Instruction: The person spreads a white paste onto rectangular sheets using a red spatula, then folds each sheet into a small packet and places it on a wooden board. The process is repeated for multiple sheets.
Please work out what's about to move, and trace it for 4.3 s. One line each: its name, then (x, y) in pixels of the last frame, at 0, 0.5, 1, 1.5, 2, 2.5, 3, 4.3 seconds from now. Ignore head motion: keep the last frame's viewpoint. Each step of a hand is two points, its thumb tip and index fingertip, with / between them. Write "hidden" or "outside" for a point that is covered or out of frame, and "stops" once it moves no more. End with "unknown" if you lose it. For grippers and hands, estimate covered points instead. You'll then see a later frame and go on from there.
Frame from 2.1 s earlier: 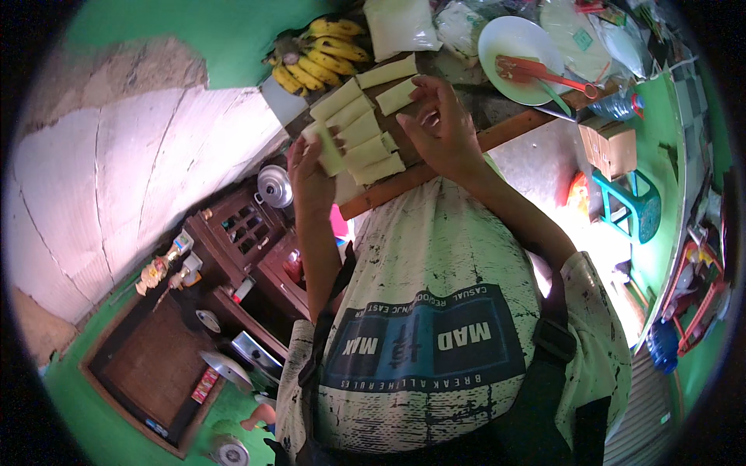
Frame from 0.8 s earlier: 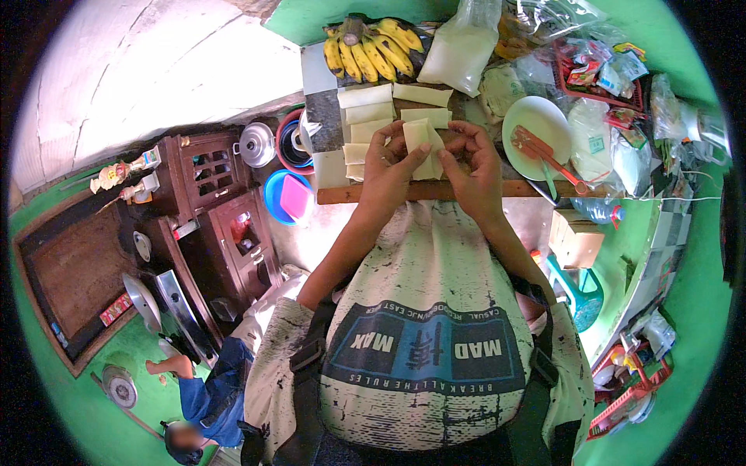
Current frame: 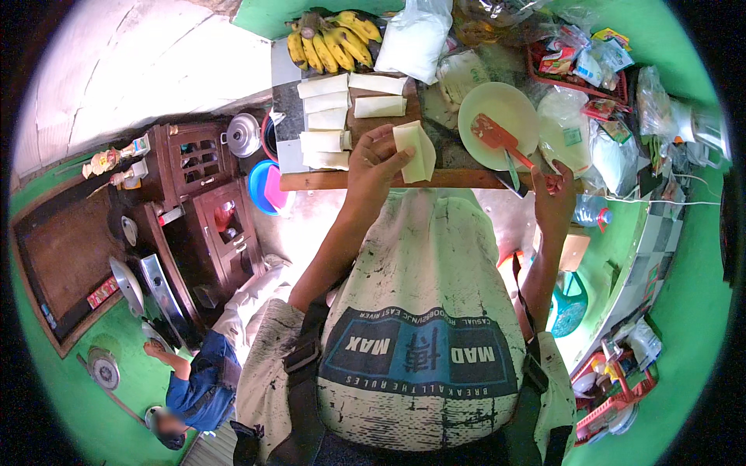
pale folded wrapper packet: (414, 151) (432, 163) (465, 136) (483, 128) (482, 133) (470, 119) (469, 133) (467, 142)
red spatula: (511, 144) (520, 140) (543, 144) (536, 144) (540, 138) (539, 153) (538, 143) (525, 137)
left hand: (409, 149)/(394, 132) (426, 159)/(419, 148) (461, 134)/(445, 114) (480, 125)/(460, 99) (474, 125)/(466, 103) (465, 115)/(452, 94) (461, 130)/(455, 103) (458, 141)/(461, 113)
right hand: (536, 169)/(554, 161) (537, 153)/(536, 144) (580, 167)/(571, 157) (577, 169)/(570, 158) (582, 161)/(571, 149) (582, 174)/(573, 165) (583, 164)/(573, 153) (569, 154)/(558, 144)

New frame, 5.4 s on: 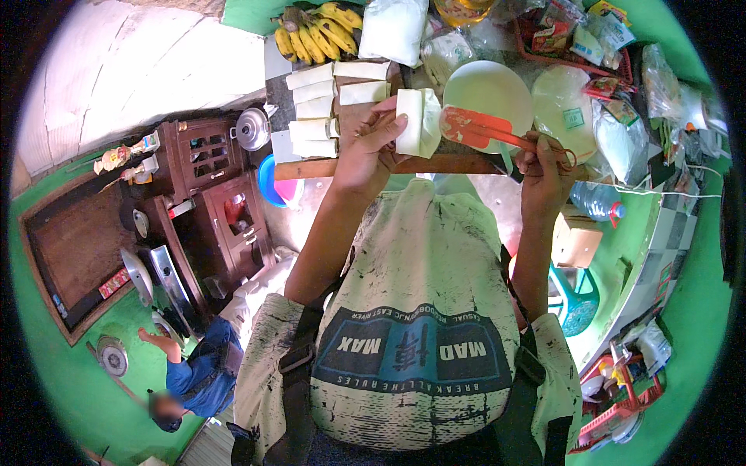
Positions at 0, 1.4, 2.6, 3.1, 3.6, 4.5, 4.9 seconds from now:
pale folded wrapper packet: (417, 122) (270, 134) (263, 147) (270, 148) (266, 149) (272, 148) (274, 160)
red spatula: (499, 134) (320, 166) (319, 163) (324, 153) (309, 154) (336, 160) (328, 157)
left hand: (402, 118)/(407, 102) (249, 133)/(267, 114) (244, 148)/(258, 128) (250, 149)/(262, 129) (246, 150)/(257, 133) (251, 151)/(263, 132) (255, 163)/(265, 135)
right hand: (542, 142)/(530, 134) (354, 180)/(347, 166) (354, 175)/(346, 163) (350, 166)/(348, 154) (335, 165)/(331, 156) (371, 167)/(365, 159) (362, 170)/(355, 161)

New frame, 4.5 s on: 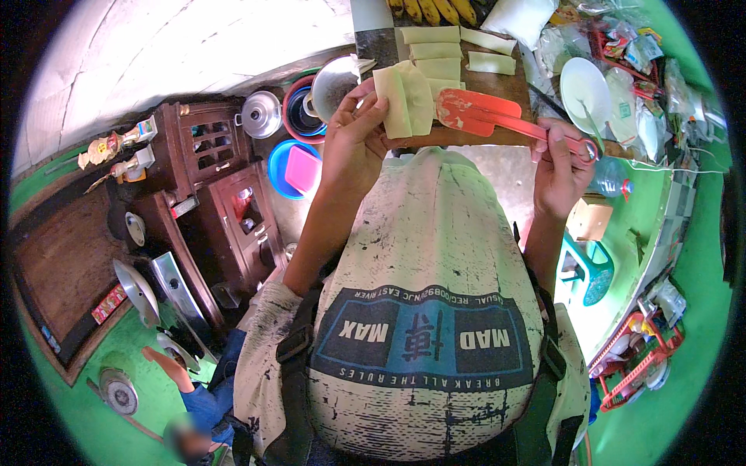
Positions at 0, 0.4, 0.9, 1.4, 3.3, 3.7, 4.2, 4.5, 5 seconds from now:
pale folded wrapper packet: (403, 101) (414, 114) (413, 120) (416, 119) (418, 108) (414, 106) (414, 106) (417, 109) (403, 97)
red spatula: (508, 121) (510, 116) (511, 124) (523, 125) (530, 140) (510, 128) (517, 125) (516, 127) (489, 127)
left hand: (380, 100)/(383, 83) (393, 114)/(393, 84) (398, 126)/(387, 87) (395, 115)/(391, 85) (399, 101)/(398, 80) (395, 103)/(393, 81) (405, 110)/(392, 77) (409, 112)/(393, 78) (393, 97)/(391, 75)
right hand: (555, 132)/(547, 124) (556, 134)/(549, 124) (562, 148)/(555, 136) (559, 150)/(554, 139) (547, 164)/(543, 155) (532, 149)/(530, 140) (544, 146)/(539, 135) (551, 147)/(543, 138) (535, 136)/(525, 129)

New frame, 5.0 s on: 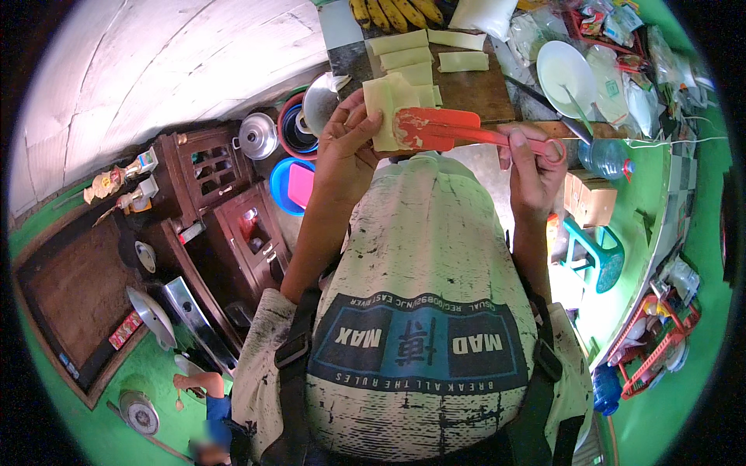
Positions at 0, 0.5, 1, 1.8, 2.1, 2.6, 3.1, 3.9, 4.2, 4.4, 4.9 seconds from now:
pale folded wrapper packet: (386, 112) (392, 114) (404, 125) (378, 131) (370, 133) (378, 130) (383, 127) (437, 128) (439, 136) (439, 141) (439, 148)
red spatula: (470, 133) (470, 130) (488, 115) (554, 94) (505, 90) (514, 99) (513, 98) (522, 98) stops
left hand: (375, 113)/(372, 91) (377, 115)/(374, 93) (394, 136)/(377, 98) (368, 121)/(370, 107) (360, 121)/(370, 109) (381, 115)/(381, 99) (383, 120)/(385, 97) (432, 123)/(428, 95) (432, 130)/(422, 109) (430, 132)/(420, 111) (431, 138)/(417, 124)
right hand: (518, 134)/(508, 129) (512, 130)/(501, 122) (530, 123)/(522, 115) (557, 121)/(562, 107) (510, 135)/(506, 103) (514, 133)/(513, 109) (512, 138)/(513, 112) (439, 151)/(429, 154) (438, 161)/(433, 158) (440, 163)/(437, 158) (450, 159)/(444, 161)

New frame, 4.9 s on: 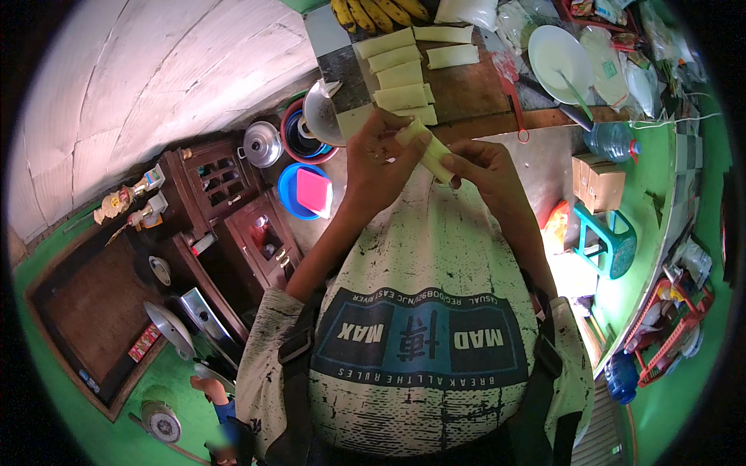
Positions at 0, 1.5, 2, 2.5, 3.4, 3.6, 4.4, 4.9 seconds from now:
pale folded wrapper packet: (428, 150) (476, 106) (467, 98) (465, 103) (465, 80) stops
left hand: (423, 139)/(408, 126) (394, 126)/(367, 101) (436, 79)/(432, 54) (446, 69)/(451, 47) (361, 76)/(423, 44) (353, 108)/(424, 60) (270, 186)/(311, 143) (303, 157)/(333, 133)
right hand: (444, 158)/(439, 161) (490, 125)/(488, 108) (495, 112)/(483, 88) (475, 122)/(466, 91) (471, 106)/(464, 66) (429, 156)/(400, 91) (352, 214)/(306, 164) (380, 160)/(360, 111)

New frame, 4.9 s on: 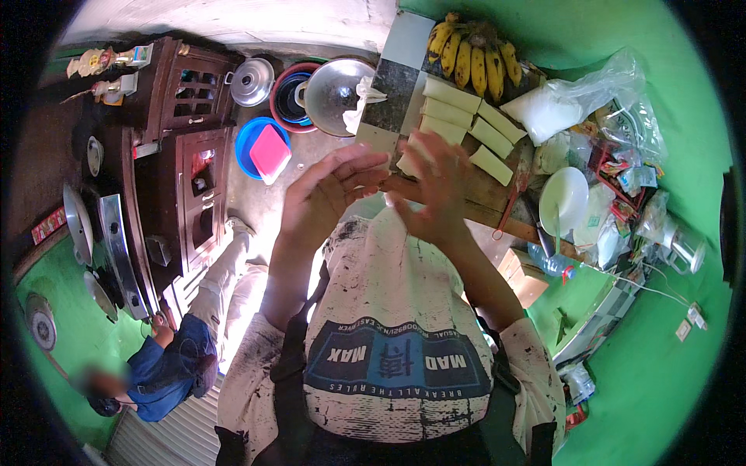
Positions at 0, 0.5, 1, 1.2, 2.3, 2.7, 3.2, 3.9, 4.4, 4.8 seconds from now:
pale folded wrapper packet: (491, 165) (491, 165) (491, 165) (491, 165) (491, 165) (491, 165) (491, 165) (491, 165) (491, 165) (475, 186)
wooden board: (465, 154) (465, 154) (465, 154) (465, 154) (465, 154) (465, 154) (465, 154) (461, 153) (454, 159) (452, 168)
pale folded wrapper packet: (434, 151) (429, 152) (427, 160) (434, 168) (444, 170) (431, 160) (431, 160) (431, 160) (431, 160) (424, 182)
left hand: (331, 153)/(367, 145) (415, 159)/(406, 134) (412, 171)/(407, 133) (410, 176)/(403, 131) (416, 181)/(400, 143) (414, 175)/(398, 141) (417, 148)/(404, 109) (398, 138)/(397, 115) (394, 125)/(394, 131) (399, 127)/(413, 138)
right hand: (390, 194)/(405, 143) (434, 174)/(447, 153) (429, 182)/(438, 154) (436, 189)/(446, 160) (451, 188)/(462, 165) (468, 178)/(492, 159) (504, 177)/(521, 163) (515, 181)/(522, 166) (503, 181)/(513, 168) (506, 182)/(508, 170)

